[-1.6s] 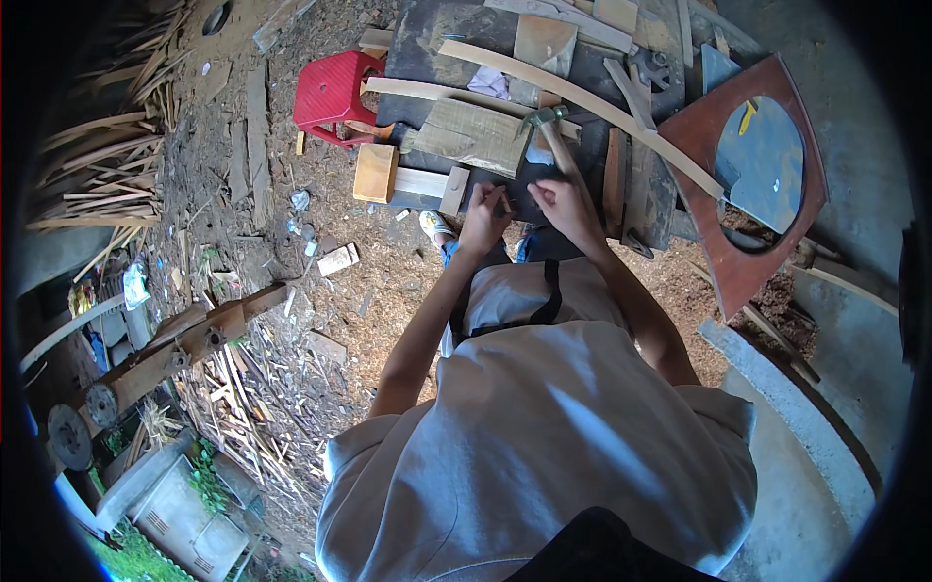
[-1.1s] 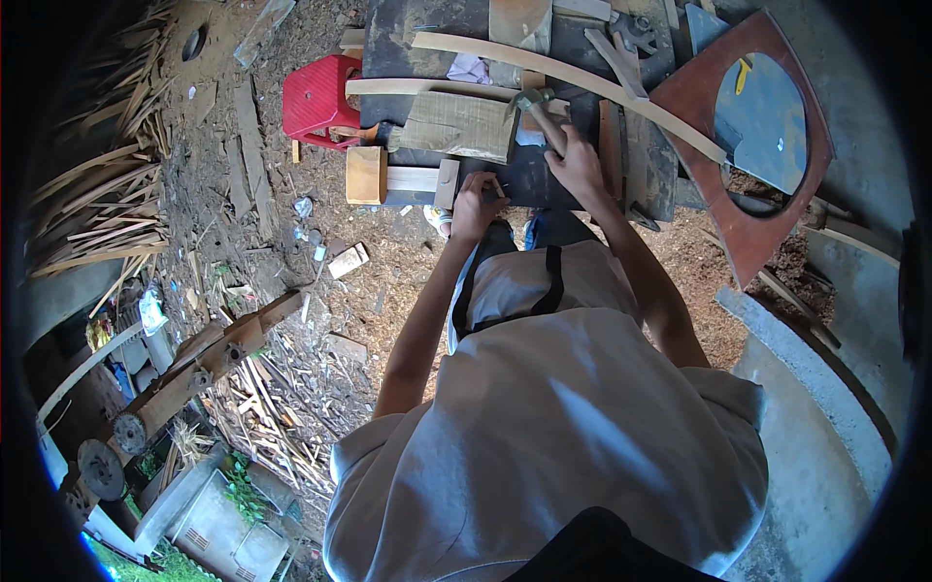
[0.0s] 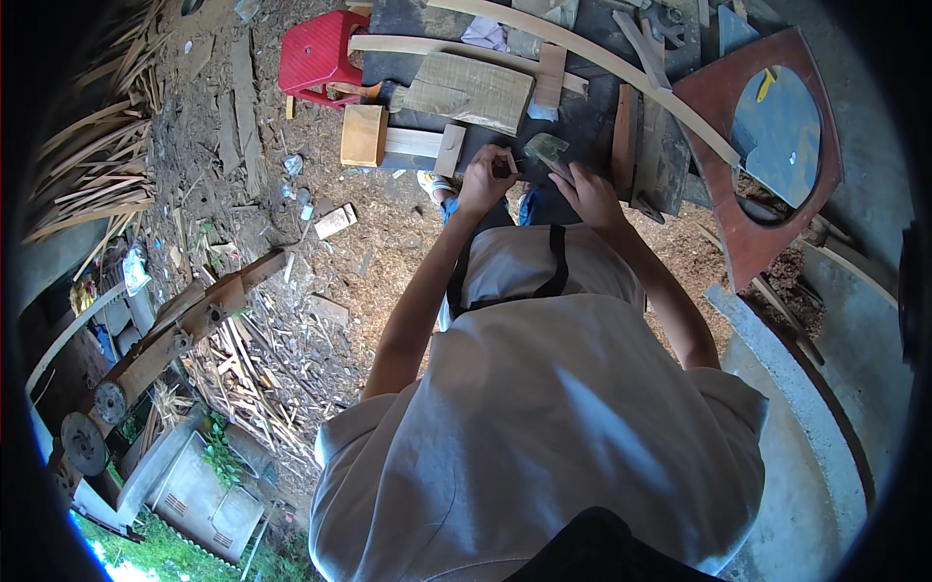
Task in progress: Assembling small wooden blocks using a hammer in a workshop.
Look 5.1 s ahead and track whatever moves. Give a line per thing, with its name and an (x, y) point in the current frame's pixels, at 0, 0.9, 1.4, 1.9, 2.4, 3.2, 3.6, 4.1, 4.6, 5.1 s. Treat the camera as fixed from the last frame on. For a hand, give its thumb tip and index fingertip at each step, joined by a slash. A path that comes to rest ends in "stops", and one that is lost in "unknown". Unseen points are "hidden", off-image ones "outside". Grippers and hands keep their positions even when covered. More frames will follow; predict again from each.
hammer with wooden handle: (556, 163) (549, 167) (544, 165) (544, 161) (542, 125) (529, 131) stops
small wooden block with nail: (505, 166) (505, 162) (507, 160) (511, 164) (496, 187) (455, 185) (479, 166) (473, 177) (448, 198) (458, 233)
left hand: (521, 176)/(508, 155) (516, 174)/(504, 154) (519, 173)/(505, 152) (523, 175)/(508, 154) (523, 209)/(473, 168) (464, 201)/(458, 158) (460, 168)/(481, 151) (456, 199)/(472, 148) (440, 248)/(440, 153) (439, 259)/(454, 194)
right hand: (553, 177)/(572, 178) (547, 180)/(566, 180) (550, 176)/(569, 177) (556, 167)/(576, 171) (561, 130)/(579, 120) (532, 123)/(540, 91) (484, 189)/(477, 161) (490, 192)/(494, 186) (471, 223)/(485, 173) (434, 238)/(467, 194)

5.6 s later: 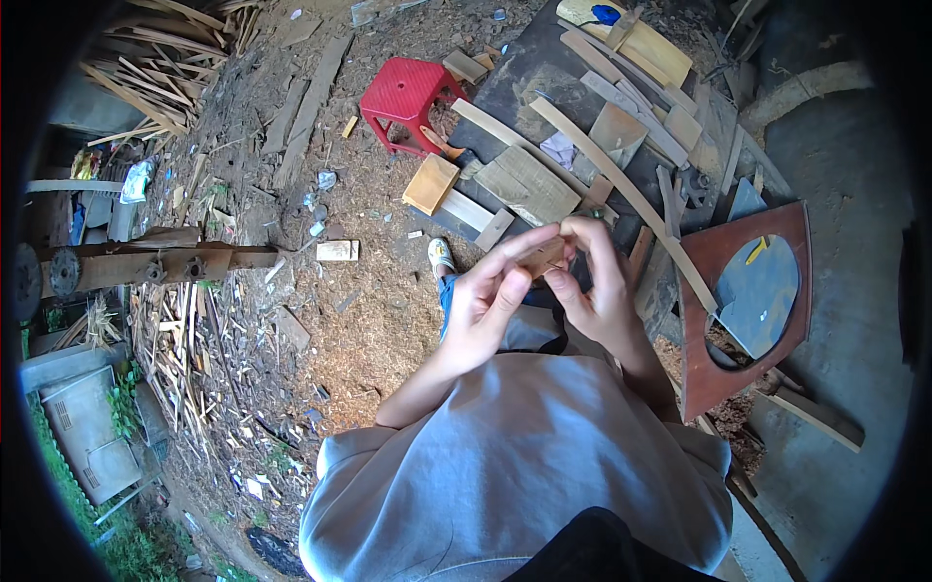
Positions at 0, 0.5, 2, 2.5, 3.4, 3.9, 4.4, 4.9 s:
small wooden block with nail: (542, 258) (532, 272) (505, 295) (502, 276) (518, 271) (517, 264) (507, 257) (515, 265)
left hand: (521, 273)/(553, 232) (541, 318)/(542, 234) (508, 340)/(514, 257) (508, 310)/(511, 242) (522, 313)/(531, 243) (521, 300)/(527, 233) (472, 274)/(522, 235) (508, 289)/(524, 241)
right hand: (534, 275)/(556, 236) (539, 287)/(548, 263) (520, 306)/(521, 295) (519, 290)/(519, 279) (529, 285)/(536, 281) (532, 276)/(537, 271) (532, 290)/(543, 246) (531, 276)/(537, 257)

